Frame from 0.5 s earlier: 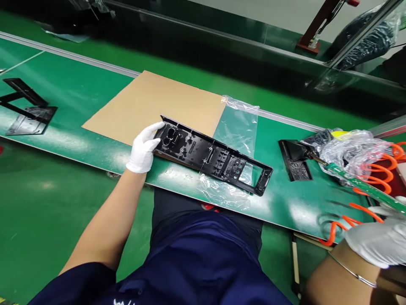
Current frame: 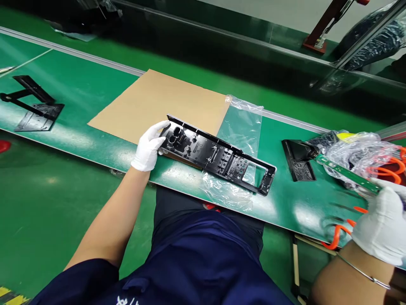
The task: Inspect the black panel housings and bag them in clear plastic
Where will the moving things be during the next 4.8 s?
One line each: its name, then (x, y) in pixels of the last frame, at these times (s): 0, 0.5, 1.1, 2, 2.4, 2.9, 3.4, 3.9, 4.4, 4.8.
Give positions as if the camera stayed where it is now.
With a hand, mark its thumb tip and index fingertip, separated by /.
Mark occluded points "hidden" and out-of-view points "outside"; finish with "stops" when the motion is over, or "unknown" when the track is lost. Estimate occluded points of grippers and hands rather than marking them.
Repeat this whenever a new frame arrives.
long black panel housing: (216, 157) (217, 156) (196, 191) (213, 182) (217, 194) (215, 191) (213, 188) (212, 189) (214, 192) (215, 189)
green-handled soldering iron: (354, 179) (342, 179) stops
left hand: (167, 136)/(168, 123) (167, 136)/(165, 121) (112, 170)/(127, 162) unknown
right hand: (379, 194)/(371, 186) (280, 187)/(274, 186) (270, 199)/(276, 199) (286, 197)/(275, 179) (304, 203)/(288, 232) (299, 200)/(285, 226) (294, 197)/(280, 213) (291, 198)/(278, 214) (295, 203)/(276, 188) (300, 202)/(278, 186)

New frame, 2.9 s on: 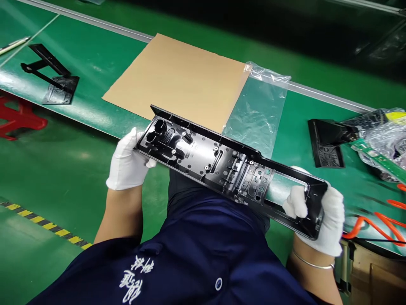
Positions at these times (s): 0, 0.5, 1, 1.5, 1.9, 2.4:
long black panel housing: (228, 169) (227, 167) (226, 167) (227, 170) (229, 167) (243, 169)
left hand: (136, 126)/(148, 140) (134, 127)/(147, 143) (140, 131)/(150, 141) (142, 139)/(148, 141) (143, 136)/(149, 142) (154, 135)/(156, 148)
right hand: (327, 185)/(303, 211) (321, 182)/(298, 198) (316, 183)/(296, 198) (321, 189)/(297, 171) (328, 187)/(301, 169) (335, 179)/(309, 168)

